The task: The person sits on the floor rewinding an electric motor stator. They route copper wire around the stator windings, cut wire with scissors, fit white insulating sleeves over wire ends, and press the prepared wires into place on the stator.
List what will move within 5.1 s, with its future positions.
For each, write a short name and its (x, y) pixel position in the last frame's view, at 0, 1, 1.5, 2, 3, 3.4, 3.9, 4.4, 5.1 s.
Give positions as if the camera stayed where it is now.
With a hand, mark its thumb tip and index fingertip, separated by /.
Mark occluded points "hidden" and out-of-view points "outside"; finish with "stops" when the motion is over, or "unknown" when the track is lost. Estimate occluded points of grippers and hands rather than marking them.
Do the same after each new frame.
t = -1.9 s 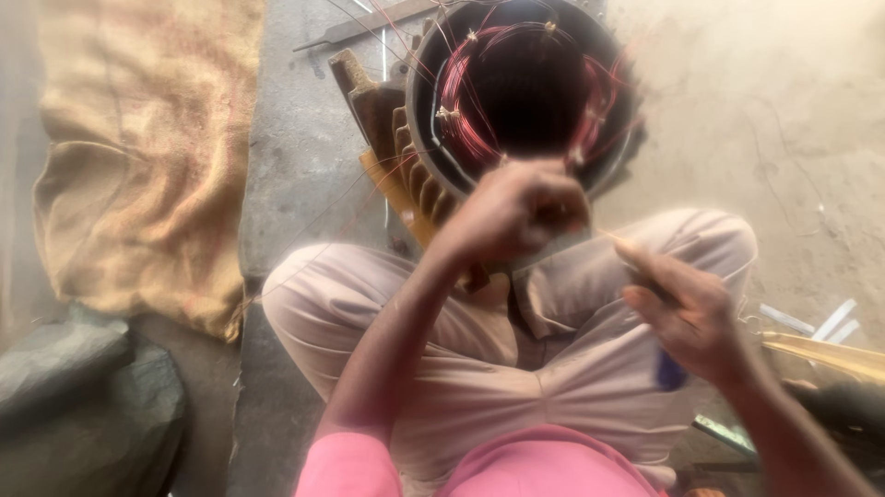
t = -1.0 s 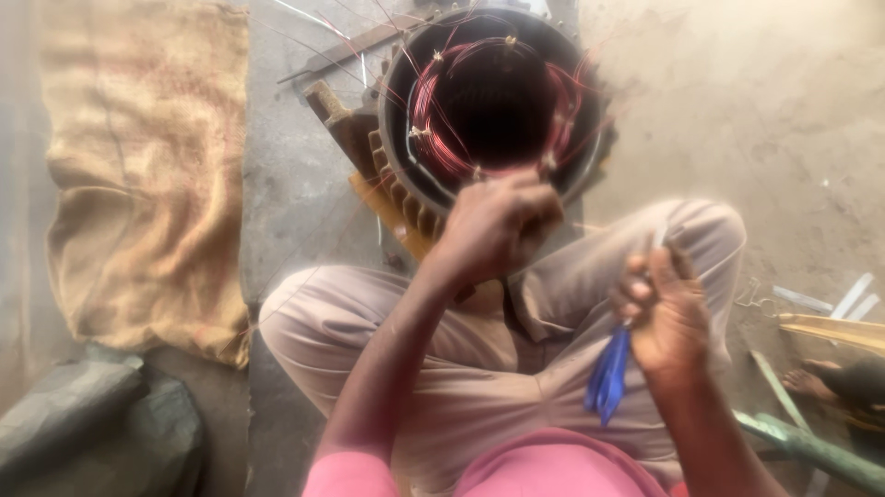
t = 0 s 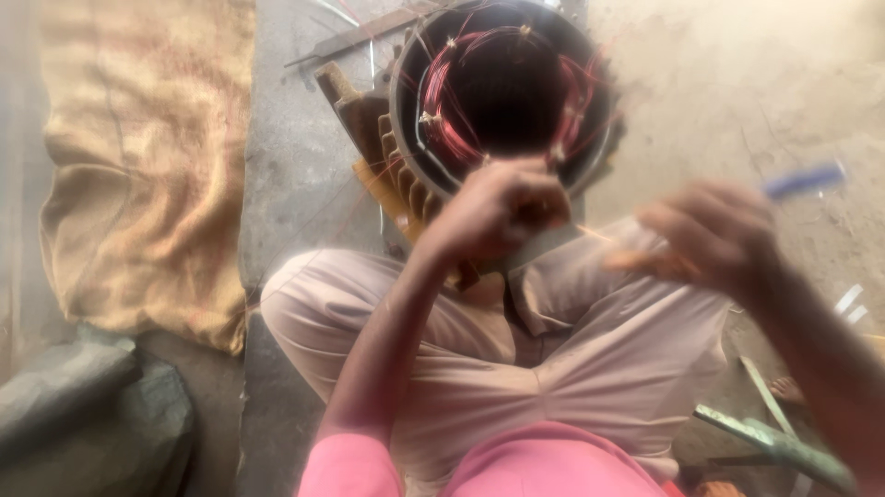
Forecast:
blue-handled scissors: (733, 204) (702, 268) (619, 272) (652, 263) (663, 200) (682, 151) (624, 268) (668, 333) (570, 292)
left hand: (545, 215)/(551, 214) (563, 212)/(566, 211) (562, 211)/(557, 214) (564, 213)/(566, 213) (564, 218)/(569, 220) (561, 215)/(565, 219) (560, 217)/(565, 219) (561, 207)/(565, 214) (559, 209)/(561, 213)
right hand: (603, 254)/(639, 221) (622, 267)/(640, 239) (571, 289)/(566, 221) (630, 236)/(628, 233) (592, 247)/(622, 228) (579, 227)/(625, 206) (592, 253)/(586, 223) (654, 284)/(670, 241) (577, 257)/(579, 217)

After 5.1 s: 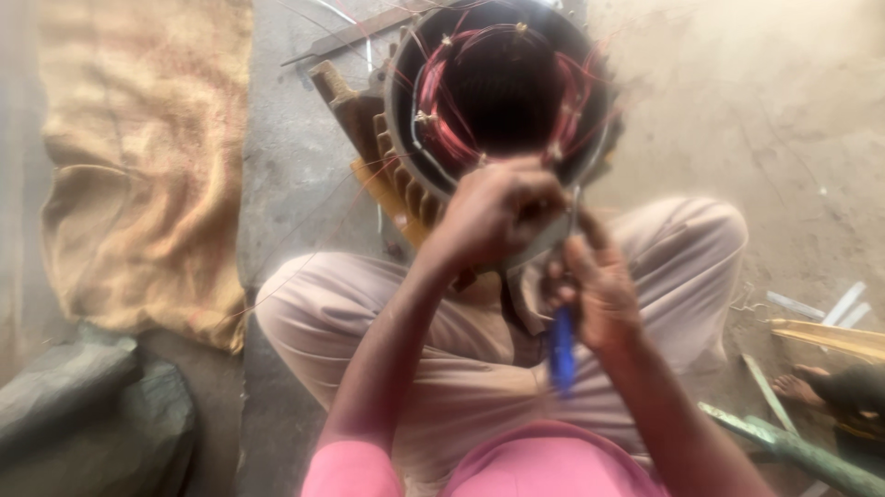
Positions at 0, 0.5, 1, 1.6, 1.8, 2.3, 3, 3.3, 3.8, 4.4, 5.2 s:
blue-handled scissors: (568, 290) (565, 259) (687, 180) (769, 225) (624, 326) (584, 321) (635, 212) (780, 226) (699, 328) (584, 243) (701, 260)
copper wire lead: (577, 211) (582, 219) (574, 230) (582, 223) (578, 222) (577, 221) (566, 213) (569, 221) (542, 230) hidden hidden
copper wire lead: hidden hidden hidden hidden hidden hidden hidden hidden (517, 125) (535, 172) (581, 185)
left hand: (556, 208)/(558, 212) (556, 216)/(559, 215) (559, 216)/(561, 221) (561, 214)/(562, 222) (560, 215)/(560, 218) (553, 222)/(551, 218) (548, 221)/(553, 215) (549, 211)/(554, 210) (513, 156)/(514, 162) (537, 182)/(537, 185) (548, 192)/(548, 193)
right hand: (574, 255)/(576, 214) (574, 221)/(562, 216) (584, 233)/(627, 225) (649, 259)/(674, 242) (595, 283)/(592, 239) (599, 253)/(595, 225) (568, 254)/(581, 215) (645, 270)/(687, 264) (692, 280)/(684, 275) (549, 208)/(534, 170) (723, 193)/(730, 173)

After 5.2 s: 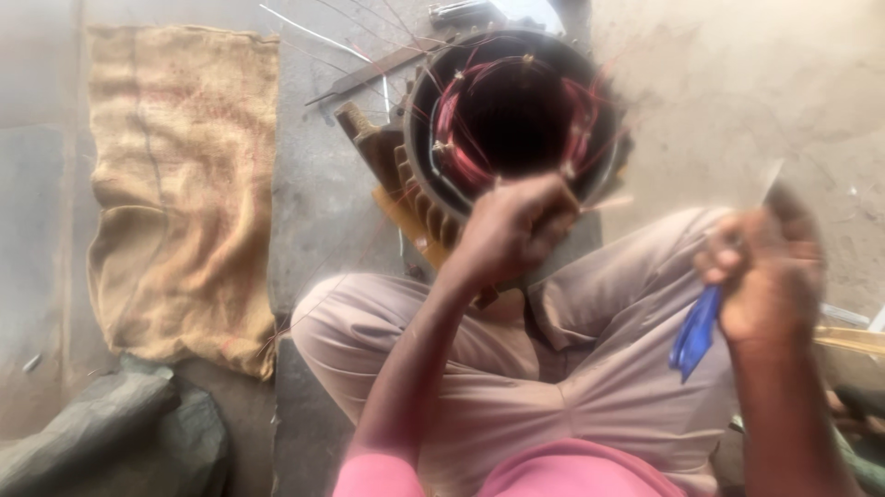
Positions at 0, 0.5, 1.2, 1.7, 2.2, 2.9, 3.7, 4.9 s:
blue-handled scissors: (723, 273) (821, 309) (718, 333) (667, 220) (631, 215) (821, 261) (673, 321) (707, 88)
copper wire lead: (597, 206) (595, 205) (582, 203) (574, 202) (542, 207) (554, 200) hidden hidden
copper wire lead: hidden hidden hidden hidden hidden hidden (627, 71) (660, 90)
left hand: (566, 214)/(565, 214) (570, 220)/(569, 216) (526, 188)/(521, 192) (525, 223)/(540, 205) (530, 205)/(522, 208) (539, 202)/(515, 207) (606, 132)/(608, 100) (640, 82)/(641, 89)
right hand: (739, 206)/(745, 187) (879, 223)/(864, 222) (688, 277)/(673, 266) (642, 158)/(617, 169) (552, 206)/(549, 211) (784, 212)/(757, 214) (710, 258)/(675, 275) (662, 94)/(682, 96)

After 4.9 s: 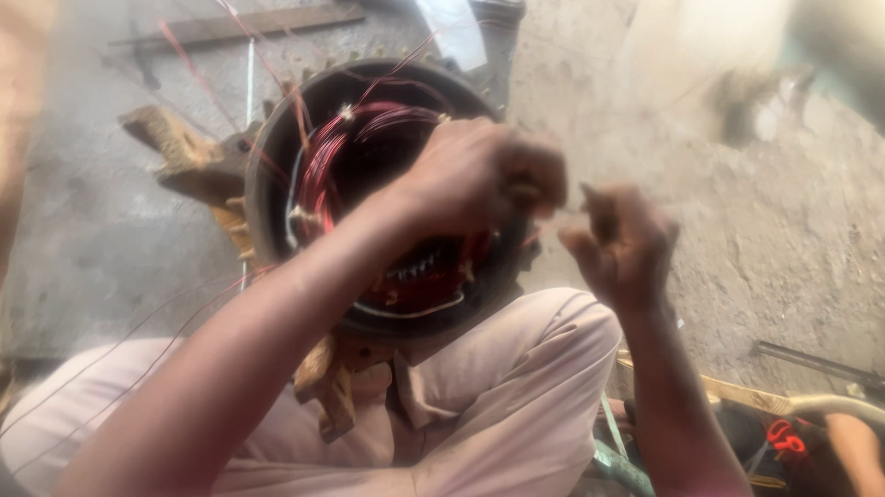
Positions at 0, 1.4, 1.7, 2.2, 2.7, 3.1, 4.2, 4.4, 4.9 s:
blue-handled scissors: (608, 221) (710, 184) (659, 166) (559, 279) (556, 312) (612, 373) (572, 281) (588, 253) (698, 260)
copper wire lead: (567, 210) (554, 245) (534, 237) (559, 215) (559, 209) (571, 222) (571, 224) (566, 217) (567, 230)
left hand: (549, 193)/(549, 201) (519, 216)/(537, 215) (509, 217)/(536, 218) (520, 208)/(536, 203) (514, 200)/(548, 196) (514, 203)/(543, 190) (528, 203)/(548, 198) (516, 202)/(543, 201) (524, 215)/(546, 202)
right hand: (568, 218)/(582, 213) (568, 259)/(638, 240) (547, 232)/(619, 213) (557, 225)/(549, 231) (551, 269)/(566, 217) (617, 297)/(626, 269) (564, 246)/(569, 221) (574, 235)/(575, 214) (598, 278)/(634, 251)

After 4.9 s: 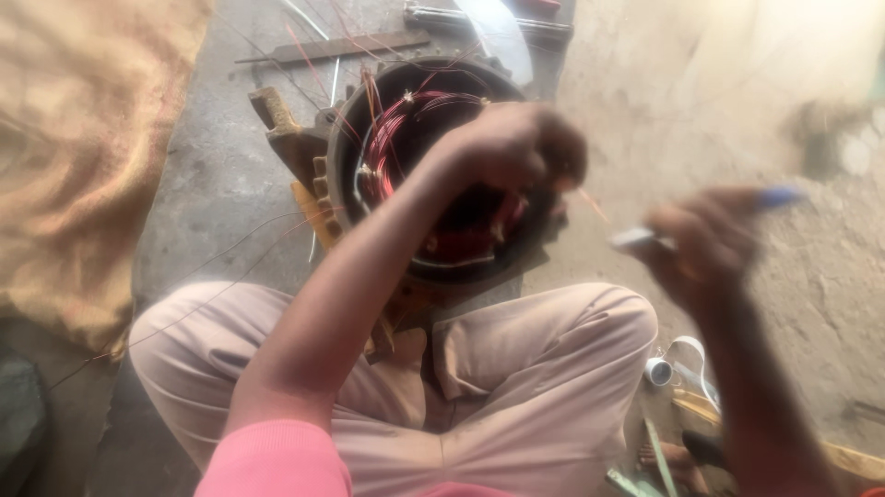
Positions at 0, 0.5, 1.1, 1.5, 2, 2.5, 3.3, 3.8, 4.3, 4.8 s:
blue-handled scissors: (705, 221) (742, 166) (704, 164) (606, 216) (682, 204) (752, 217) (661, 176) (737, 186) (673, 249) (680, 313)
copper wire lead: (589, 202) (589, 209) (580, 207) (591, 202) (584, 215) (594, 206) (599, 197) (597, 201) (597, 197) (603, 182)
left hand: (550, 187)/(570, 177) (549, 183)/(570, 185) (542, 184)/(563, 183) (540, 174)/(569, 173) (541, 181)/(565, 182) (546, 184)/(568, 180) (559, 174)/(580, 174) (548, 175)/(575, 177) (540, 178)/(572, 179) (550, 162)/(578, 162)
right hand: (611, 237)/(649, 218) (610, 225)/(643, 204) (577, 204)/(632, 209) (581, 209)/(589, 195) (572, 205)/(608, 194) (619, 264)/(668, 230) (640, 164)/(636, 148) (596, 243)/(644, 200) (603, 251)/(606, 221) (663, 263)/(682, 232)

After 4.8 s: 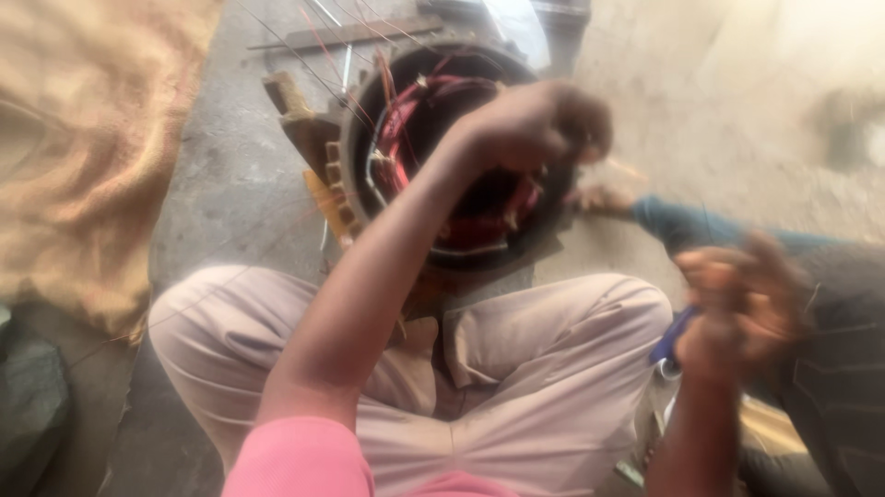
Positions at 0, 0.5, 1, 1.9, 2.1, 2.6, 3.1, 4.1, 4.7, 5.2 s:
blue-handled scissors: (702, 304) (650, 299) (692, 227) (647, 240) (626, 233) (632, 195) (706, 150) (602, 241) (595, 276) (610, 291)
copper wire lead: (622, 168) (618, 181) (592, 172) (585, 170) (593, 147) (590, 146) (589, 166) (589, 155) (594, 172) (597, 172)
left hand: (568, 148)/(596, 147) (564, 156)/(585, 157) (566, 162)/(579, 155) (579, 152)/(582, 151) (584, 152)/(587, 148) (565, 155)/(582, 153) stops
right hand: (685, 252)/(707, 220) (675, 235)/(700, 212) (651, 205)/(663, 207) (576, 209)/(591, 172) (565, 210)/(595, 147) (586, 168)/(595, 172) (575, 186)/(640, 176) (598, 190)/(598, 158) (651, 202)/(639, 193) (639, 216)/(644, 199)

